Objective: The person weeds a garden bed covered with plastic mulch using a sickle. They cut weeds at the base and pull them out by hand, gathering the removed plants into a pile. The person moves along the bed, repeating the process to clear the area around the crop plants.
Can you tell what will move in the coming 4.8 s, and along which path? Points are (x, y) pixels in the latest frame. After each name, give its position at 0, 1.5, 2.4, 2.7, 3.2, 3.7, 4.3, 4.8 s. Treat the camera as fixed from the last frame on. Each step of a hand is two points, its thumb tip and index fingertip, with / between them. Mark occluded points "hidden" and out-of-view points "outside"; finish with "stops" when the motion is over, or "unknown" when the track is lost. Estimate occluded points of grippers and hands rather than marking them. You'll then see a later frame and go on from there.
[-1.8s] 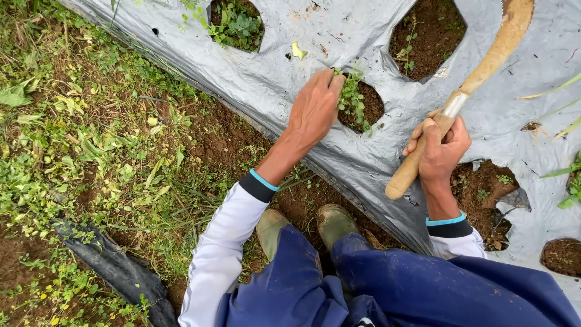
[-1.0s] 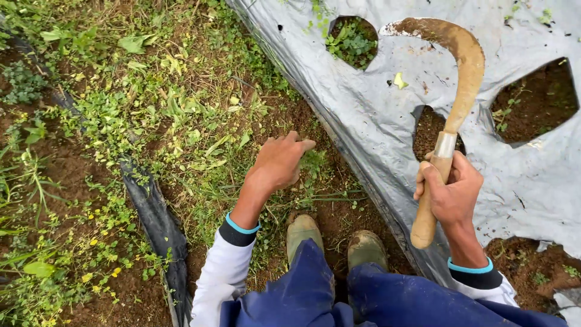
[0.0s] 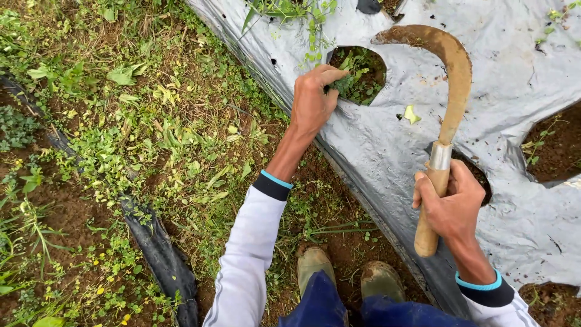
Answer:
curved sickle with wooden handle: (444, 144) (422, 153) (419, 144) stops
leafy green weed clump: (352, 80) (347, 85) (355, 85) (357, 86) (362, 86) (358, 83) (307, 113) hidden
left hand: (332, 87)/(347, 71) (337, 93)/(333, 93) (352, 93)/(338, 86) (337, 95)/(343, 108) (366, 102)/(369, 83) (347, 92)/(355, 95) (285, 115)/(288, 106) (317, 129)/(307, 100)
right hand: (418, 172)/(426, 175) (407, 186)/(409, 181) (408, 174)/(408, 172) stops

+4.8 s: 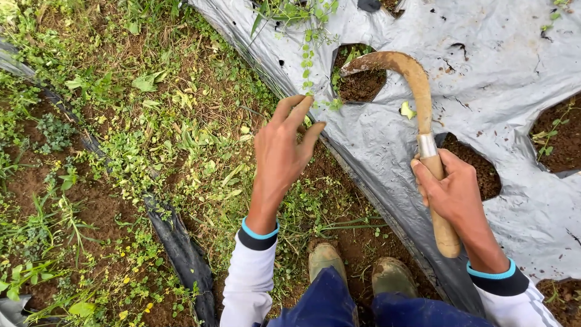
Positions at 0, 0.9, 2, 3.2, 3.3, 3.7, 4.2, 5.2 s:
curved sickle with wooden handle: (425, 134) (426, 133) (372, 202) (348, 201) (333, 193) (326, 196) (284, 240) (295, 174)
pile of cut grass and weeds: (231, 218) (231, 218) (231, 218) (253, 235) (245, 240) (242, 256) (227, 246) (237, 227)
left hand: (321, 124)/(310, 97) (329, 93)/(333, 86) (335, 207)/(312, 173) (298, 216)/(295, 211) (286, 230)/(284, 222) (277, 279)/(275, 243) (238, 253)/(244, 232) (292, 231)/(293, 228)
right hand: (413, 164)/(415, 167) (421, 166)/(420, 162) (367, 229)/(374, 231) (343, 223)/(345, 224) (329, 211)/(332, 215) (326, 213)/(329, 217) (293, 257)/(300, 256) (299, 199)/(304, 198)

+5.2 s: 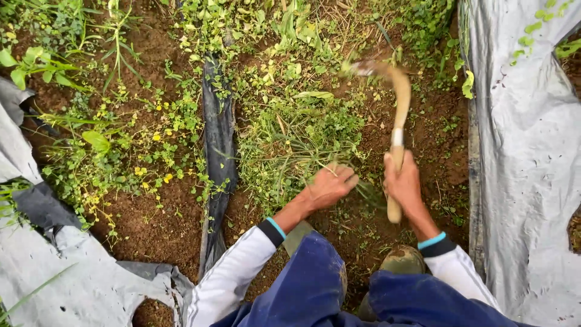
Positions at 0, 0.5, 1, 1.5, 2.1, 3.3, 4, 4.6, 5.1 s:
curved sickle with wooden handle: (399, 130) (369, 156) (445, 115) (423, 137) (446, 97) (458, 90) (449, 83) (437, 91) (439, 34)
pile of cut grass and weeds: (300, 150) (294, 147) (296, 152) (296, 152) (303, 150) (299, 130) stops
left hand: (348, 183)/(352, 180) (313, 135)/(310, 114) (314, 128)/(313, 117) (313, 132)/(313, 120) (312, 148)/(316, 130) outside/(403, 18) (371, 4)/(367, 36) (357, 39)/(358, 46) (366, 28)/(366, 33)
right hand: (389, 156)/(389, 158) (362, 181)/(367, 186) (420, 139)/(428, 143) (401, 162)/(401, 166) (424, 125)/(428, 127) (418, 105)/(412, 116) (413, 102)/(408, 109) (410, 113)/(411, 114) (414, 67)/(413, 68)

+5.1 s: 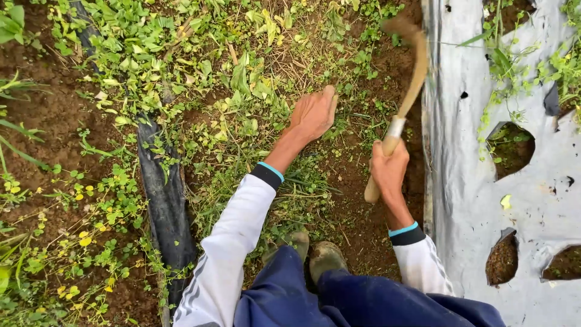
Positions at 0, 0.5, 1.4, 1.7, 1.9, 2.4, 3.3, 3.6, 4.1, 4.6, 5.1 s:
curved sickle with wooden handle: (399, 117) (388, 139) (398, 115) (393, 170) (392, 168) (396, 204) (425, 209) (418, 207) (408, 202) (397, 213) (404, 207)
left hand: (333, 99)/(331, 101) (346, 99)/(343, 99) (353, 74)/(339, 96) (349, 146)/(332, 164) (371, 163)/(358, 161) (348, 152)/(360, 150) (380, 157)/(390, 129) (369, 132)/(385, 126) (342, 144)/(352, 146) (365, 166)/(355, 162) (330, 142)/(336, 146)
right hand: (378, 142)/(378, 143) (371, 164)/(370, 165) (376, 137)/(377, 143) (375, 187)/(377, 192) (373, 191)/(375, 196) (379, 222)/(381, 226) (399, 223)/(402, 231) (394, 223)/(396, 229) (391, 217)/(391, 222) (379, 233)/(380, 235) (383, 223)/(384, 227)

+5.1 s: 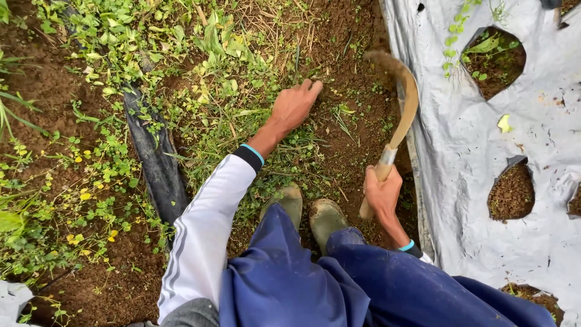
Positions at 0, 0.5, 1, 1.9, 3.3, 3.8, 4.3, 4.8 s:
curved sickle with wooden handle: (391, 147) (367, 129) (349, 150) (378, 144) (311, 165) (302, 147) (311, 139) (325, 121)
pile of cut grass and weeds: (259, 154) (259, 154) (259, 154) (259, 154) (250, 159) (245, 151) (239, 156) (242, 157)
left hand: (309, 91)/(314, 94) (327, 94)/(318, 92) (321, 93)/(317, 86) (335, 82)/(332, 81) (251, 196)/(263, 150) (220, 177)/(236, 143) (234, 189)/(243, 141) (236, 186)/(241, 140)
right hand: (371, 168)/(372, 172) (350, 157)/(350, 158) (339, 179)/(342, 181) (365, 169)/(366, 172) (317, 177)/(321, 198) (314, 170)/(313, 184) (313, 165)/(308, 179) (318, 151)/(314, 159)

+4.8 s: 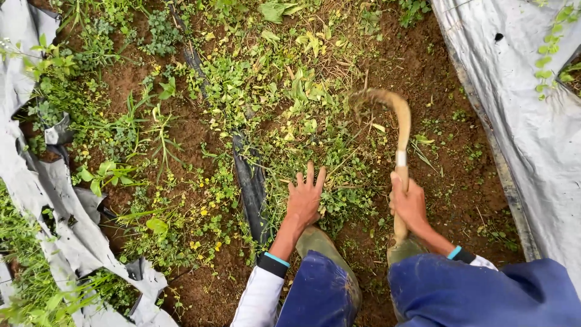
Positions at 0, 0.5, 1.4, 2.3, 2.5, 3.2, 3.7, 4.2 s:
curved sickle with wooden handle: (401, 151) (411, 127) (382, 167) (390, 122) (373, 117) (366, 151) (357, 155) (400, 110)
left hand: (314, 212)/(320, 170) (316, 214)/(323, 168) (312, 214)/(323, 168) (313, 211)/(322, 168) (313, 213)/(322, 169) (314, 211)/(323, 169) (315, 212)/(323, 166) (322, 203)/(327, 153)
right hand: (395, 179)/(391, 188) (400, 153)/(394, 160) (385, 194)/(386, 206) (387, 149)/(381, 158) (372, 142)/(370, 154) (375, 175)/(375, 188) (367, 178)/(369, 190) (396, 140)/(391, 149)

